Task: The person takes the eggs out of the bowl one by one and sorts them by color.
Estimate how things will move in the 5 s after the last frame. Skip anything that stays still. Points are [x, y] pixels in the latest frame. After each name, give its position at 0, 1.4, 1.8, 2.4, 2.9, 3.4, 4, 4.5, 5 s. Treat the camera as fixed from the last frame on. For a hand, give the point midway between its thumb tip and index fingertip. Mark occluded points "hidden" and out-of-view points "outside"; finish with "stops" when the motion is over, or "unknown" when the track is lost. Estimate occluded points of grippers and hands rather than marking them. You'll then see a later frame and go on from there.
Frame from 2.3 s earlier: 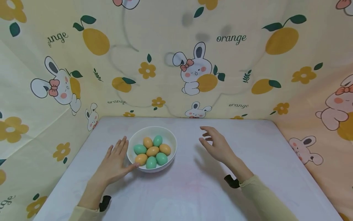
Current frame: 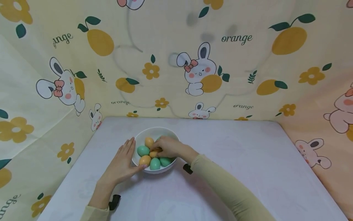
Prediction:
orange egg: [154, 153] [159, 145] [168, 139] [187, 136] [192, 140] [193, 145] stops
right hand: [156, 154] [160, 146] [169, 139] [187, 135] [193, 138] [194, 142] [195, 143] [195, 142] [196, 140]

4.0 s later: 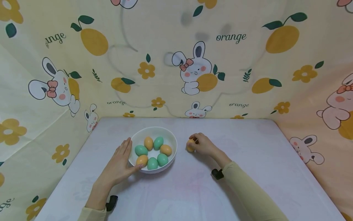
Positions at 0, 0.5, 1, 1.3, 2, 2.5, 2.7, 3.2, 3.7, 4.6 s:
right hand: [192, 142] [192, 141] [193, 139] [190, 134] [163, 141] [151, 152] [149, 155] [145, 160] [143, 161] [144, 157]

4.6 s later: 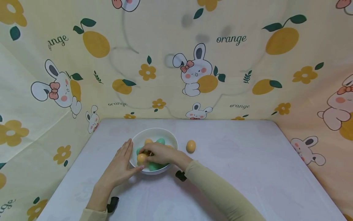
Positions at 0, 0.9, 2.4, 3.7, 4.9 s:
orange egg: [142, 159] [153, 146] [196, 133] [201, 145] [200, 146]
right hand: [145, 158] [155, 145] [197, 132] [203, 144] [203, 145]

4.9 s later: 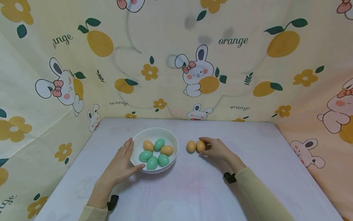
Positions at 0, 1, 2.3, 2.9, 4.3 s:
right hand: [203, 146] [188, 134] [155, 144] [151, 146] [149, 146]

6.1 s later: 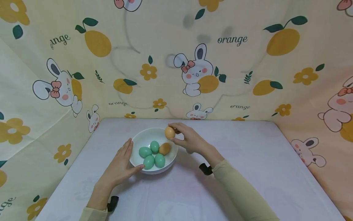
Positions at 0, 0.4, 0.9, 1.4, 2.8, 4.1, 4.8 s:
orange egg: [170, 133] [183, 131] [197, 131] [206, 136] [210, 146] stops
right hand: [173, 133] [186, 130] [200, 131] [209, 135] [213, 145] [211, 142] [191, 139]

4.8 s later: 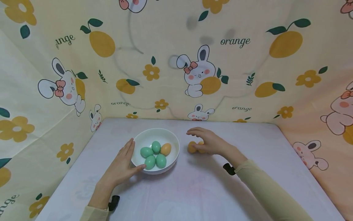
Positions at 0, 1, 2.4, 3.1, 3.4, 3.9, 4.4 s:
orange egg: [165, 149] [165, 149] [165, 154] [164, 152] [163, 150] [166, 145] [176, 140]
right hand: [193, 140] [169, 149] [168, 153] [167, 152] [167, 150] [168, 146] [177, 140]

